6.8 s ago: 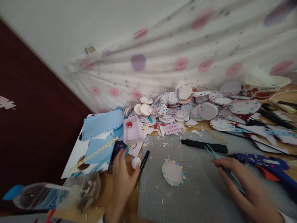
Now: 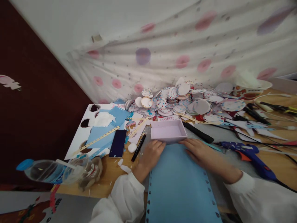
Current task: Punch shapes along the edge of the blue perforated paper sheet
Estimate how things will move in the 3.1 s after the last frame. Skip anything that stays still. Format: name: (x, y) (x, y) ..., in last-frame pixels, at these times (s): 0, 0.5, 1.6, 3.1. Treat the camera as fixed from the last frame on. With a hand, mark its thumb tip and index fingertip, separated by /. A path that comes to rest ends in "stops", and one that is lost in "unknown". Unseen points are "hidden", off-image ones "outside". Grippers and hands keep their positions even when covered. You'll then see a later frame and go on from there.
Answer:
blue perforated paper sheet: (180, 186) (184, 181) (180, 180) (176, 171)
left hand: (161, 149)/(166, 146) (161, 147)/(168, 146) (169, 161)/(166, 149) (160, 147)/(160, 138)
right hand: (187, 149)/(179, 145) (192, 144)/(182, 148) (183, 156)/(177, 148) (194, 169)/(189, 152)

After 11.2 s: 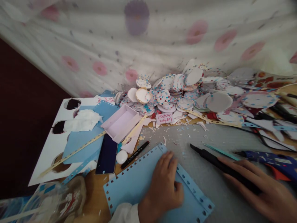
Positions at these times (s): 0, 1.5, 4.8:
black craft knife: (224, 168) (180, 149) (219, 154)
right hand: (229, 175)/(218, 158) (187, 158)/(179, 146) unknown

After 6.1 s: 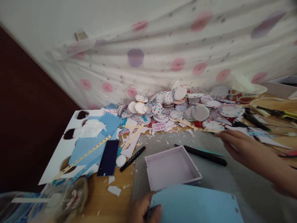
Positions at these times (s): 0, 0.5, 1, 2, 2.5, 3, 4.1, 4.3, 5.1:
blue perforated paper sheet: hidden hidden (190, 204) (183, 176) (183, 177) (184, 173) (198, 217) (200, 217) (192, 203)
red craft punch: (198, 124) (201, 143) (205, 177) (177, 151) (177, 149) hidden (202, 173) (201, 180) (176, 178)
right hand: (225, 140)/(215, 139) (191, 125)/(193, 124) (202, 185)/(193, 175) (175, 161)/(167, 149) (173, 156)/(169, 148) unknown

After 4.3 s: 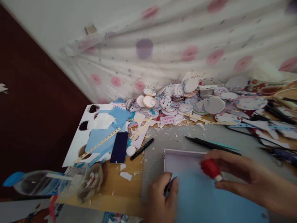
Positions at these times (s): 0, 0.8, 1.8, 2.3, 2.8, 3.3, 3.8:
blue perforated paper sheet: (209, 201) (201, 189) (205, 194) (203, 192) (202, 194) (202, 195) (201, 193)
red craft punch: (211, 168) (184, 165) (182, 165) (181, 162) (183, 165) stops
left hand: (174, 178)/(176, 188) (175, 171)/(177, 174) (197, 185)/(184, 169) (189, 177)/(180, 172) (174, 172)/(170, 181) (177, 174)/(176, 180) (183, 181)/(180, 175)
right hand: (209, 181)/(200, 163) (189, 178)/(185, 171) (184, 172)/(178, 163) (180, 168)/(179, 163) (182, 176)/(178, 166) (184, 174)/(175, 159) (184, 171)/(186, 171)

